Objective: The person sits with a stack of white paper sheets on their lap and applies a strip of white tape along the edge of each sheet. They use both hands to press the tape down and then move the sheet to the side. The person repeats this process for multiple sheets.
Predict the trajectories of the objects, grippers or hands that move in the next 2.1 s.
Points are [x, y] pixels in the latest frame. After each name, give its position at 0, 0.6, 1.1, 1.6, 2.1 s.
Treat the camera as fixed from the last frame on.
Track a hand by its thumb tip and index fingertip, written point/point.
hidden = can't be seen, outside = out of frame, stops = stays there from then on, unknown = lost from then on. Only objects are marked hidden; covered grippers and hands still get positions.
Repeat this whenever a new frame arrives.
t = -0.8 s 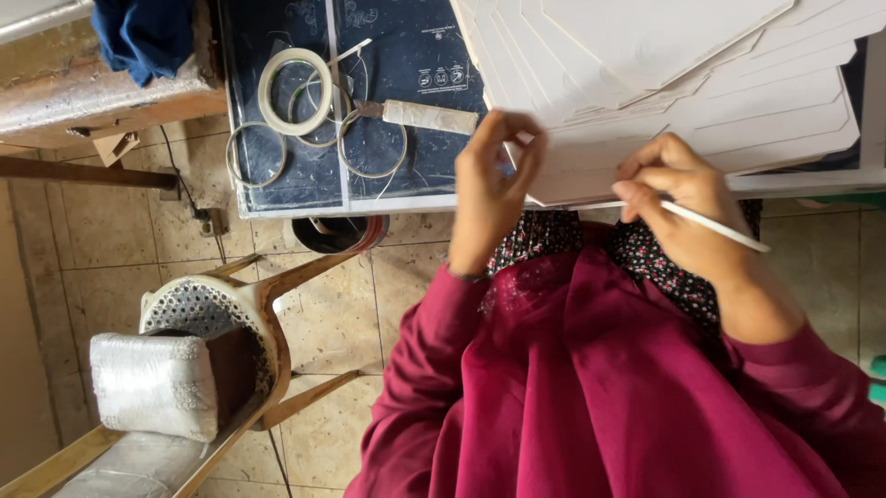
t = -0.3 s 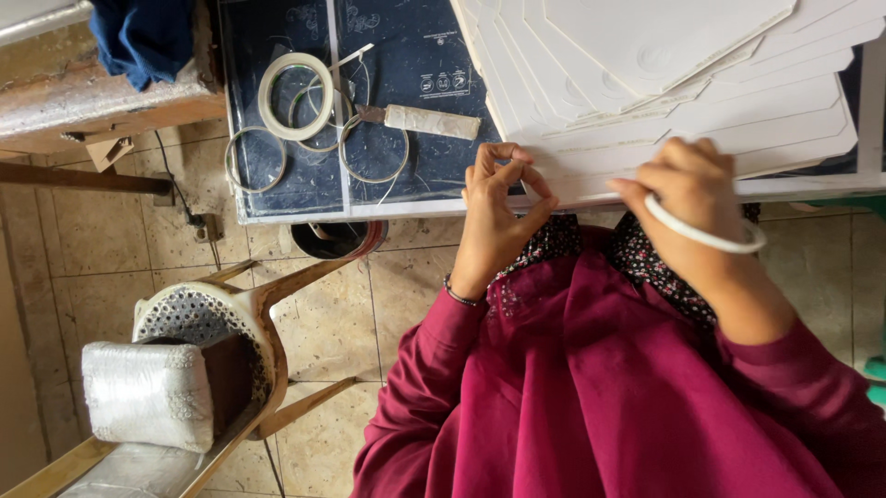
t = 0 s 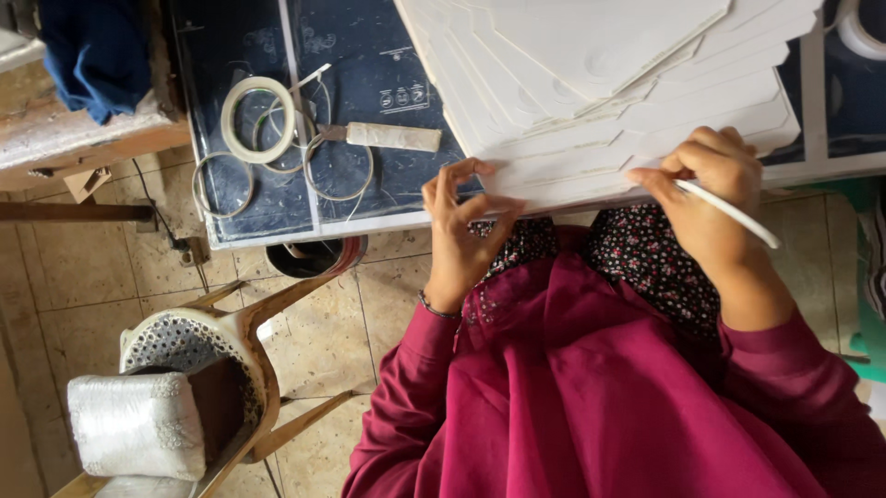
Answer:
thin white tape roll: [727, 213] [712, 212] [728, 229] [645, 222] [690, 209]
white paper sheet: [630, 131] [633, 114] [643, 81] [624, 101] [624, 101]
left hand: [523, 215]/[519, 213] [594, 247]/[597, 232] [613, 166]/[601, 162] [485, 184]/[478, 195] [514, 214]/[504, 215]
right hand: [625, 178]/[668, 190] [667, 142]/[654, 169] [679, 159]/[685, 177] [559, 198]/[567, 219] [602, 185]/[625, 193]

